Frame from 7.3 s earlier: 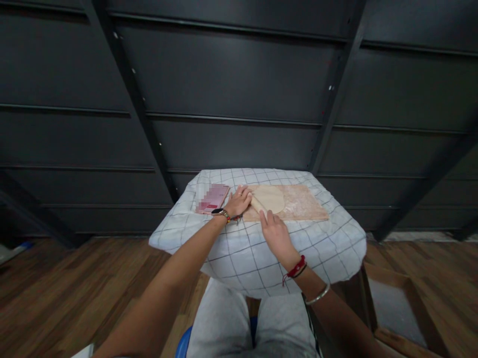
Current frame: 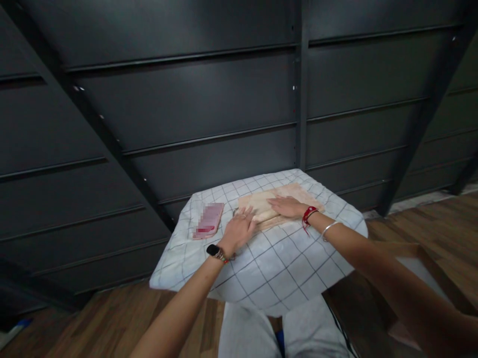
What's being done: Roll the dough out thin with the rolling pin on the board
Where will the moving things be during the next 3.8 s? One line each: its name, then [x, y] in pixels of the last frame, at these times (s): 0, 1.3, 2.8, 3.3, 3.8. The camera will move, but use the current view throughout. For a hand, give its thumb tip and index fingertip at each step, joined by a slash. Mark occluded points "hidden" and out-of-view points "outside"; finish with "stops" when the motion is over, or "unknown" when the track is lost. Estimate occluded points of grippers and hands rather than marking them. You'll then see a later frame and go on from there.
wooden rolling pin: [264, 216] [264, 210] [262, 204] [262, 207] [262, 210]

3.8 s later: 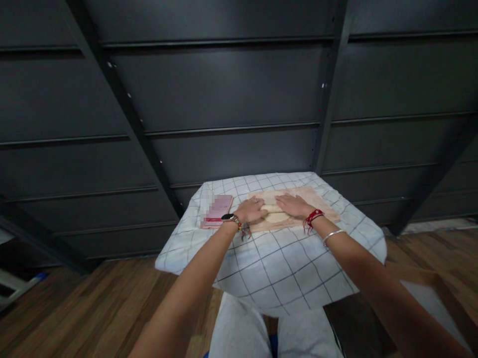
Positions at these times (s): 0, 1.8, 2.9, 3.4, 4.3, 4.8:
wooden rolling pin: [273, 209] [273, 206] [270, 211] [271, 222] [278, 207] [279, 216]

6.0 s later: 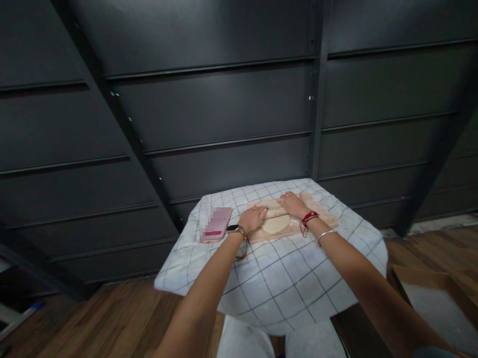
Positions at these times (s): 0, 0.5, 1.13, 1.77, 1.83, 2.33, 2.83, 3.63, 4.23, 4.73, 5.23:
wooden rolling pin: [275, 212] [275, 213] [276, 219] [277, 228] [278, 226] [276, 211] [276, 213] [276, 230] [276, 209] [276, 211] [277, 218]
left hand: [266, 210]/[267, 209] [268, 214]/[266, 214] [267, 223]/[270, 218] [266, 224]/[271, 224] [267, 218]/[272, 215] [267, 207]/[268, 205] [269, 212]/[268, 215] [282, 251]/[278, 230] [269, 209]/[267, 205] [272, 219]/[268, 212] [273, 228]/[268, 217]

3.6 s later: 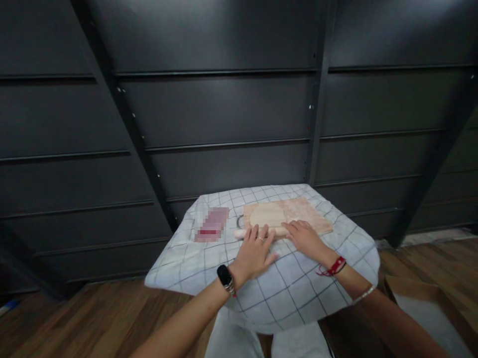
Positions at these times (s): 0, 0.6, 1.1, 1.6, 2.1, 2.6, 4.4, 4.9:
wooden rolling pin: [272, 232] [273, 211] [273, 213] [274, 220] [274, 235] [275, 219] hidden [260, 203]
left hand: [277, 253]/[274, 232] [267, 211]/[264, 207] [269, 221]/[265, 214] [269, 230]/[265, 219] [273, 249]/[268, 233] [267, 224]/[264, 210] unknown
right hand: [288, 234]/[282, 225] [277, 206]/[276, 206] [280, 209]/[283, 211] [284, 217]/[285, 213] [291, 238]/[289, 229] [291, 220]/[284, 215] unknown

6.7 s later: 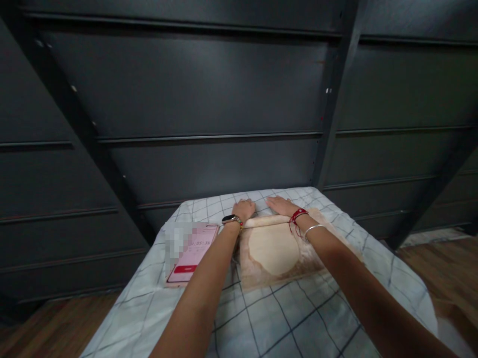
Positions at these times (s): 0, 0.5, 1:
wooden rolling pin: [264, 221] [266, 223] [270, 235]
left hand: [252, 204]/[250, 206] [257, 214]/[256, 216] [262, 228]/[262, 227]

